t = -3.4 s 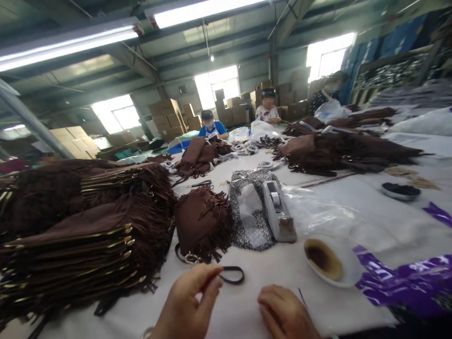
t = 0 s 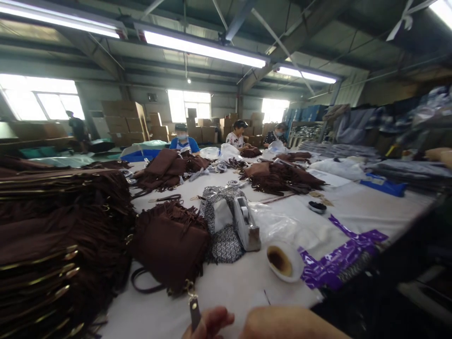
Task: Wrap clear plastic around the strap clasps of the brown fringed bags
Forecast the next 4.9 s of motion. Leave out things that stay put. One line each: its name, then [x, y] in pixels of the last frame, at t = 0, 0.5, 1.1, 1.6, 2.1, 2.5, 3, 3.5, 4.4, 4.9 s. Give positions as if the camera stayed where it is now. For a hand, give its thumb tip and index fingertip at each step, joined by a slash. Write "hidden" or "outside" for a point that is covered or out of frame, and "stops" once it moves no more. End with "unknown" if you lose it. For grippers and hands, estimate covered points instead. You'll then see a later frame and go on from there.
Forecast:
right hand: outside [219, 288]/[220, 306] [215, 306]/[220, 315] outside outside outside outside/[223, 336] [197, 314]/[206, 292] [187, 310]/[195, 296] [180, 289]/[190, 275]

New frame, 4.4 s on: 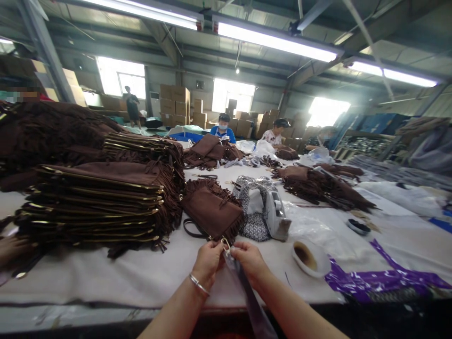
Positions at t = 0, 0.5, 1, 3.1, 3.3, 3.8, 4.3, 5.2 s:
clear plastic sleeve: [249, 297] [243, 286] [240, 287] [211, 275] [211, 274] [212, 277] [212, 269] hidden
left hand: [228, 243]/[226, 244] [227, 241]/[227, 250] [230, 246]/[229, 252] [192, 289]/[191, 292] [213, 250]/[211, 261] [224, 251]/[222, 263] [221, 247]/[219, 257] [208, 261]/[210, 266]
right hand: [229, 249]/[232, 245] [223, 235]/[228, 231] [233, 254]/[237, 269] [216, 239]/[214, 237] [214, 240]/[212, 240] [217, 235]/[220, 240] [220, 237]/[220, 241] [209, 257]/[203, 255]

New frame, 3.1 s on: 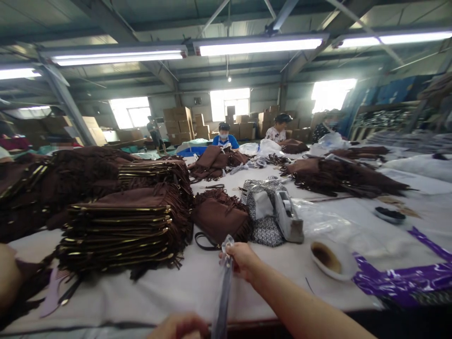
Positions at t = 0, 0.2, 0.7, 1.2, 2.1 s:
left hand: [203, 303]/[206, 307] [221, 262]/[222, 273] [233, 262]/[234, 274] [231, 257]/[231, 268] [220, 273]/[223, 278]
right hand: [226, 249]/[224, 248] [225, 251]/[223, 251] [227, 246]/[231, 250] [230, 246]/[231, 251] [220, 269]/[215, 267]

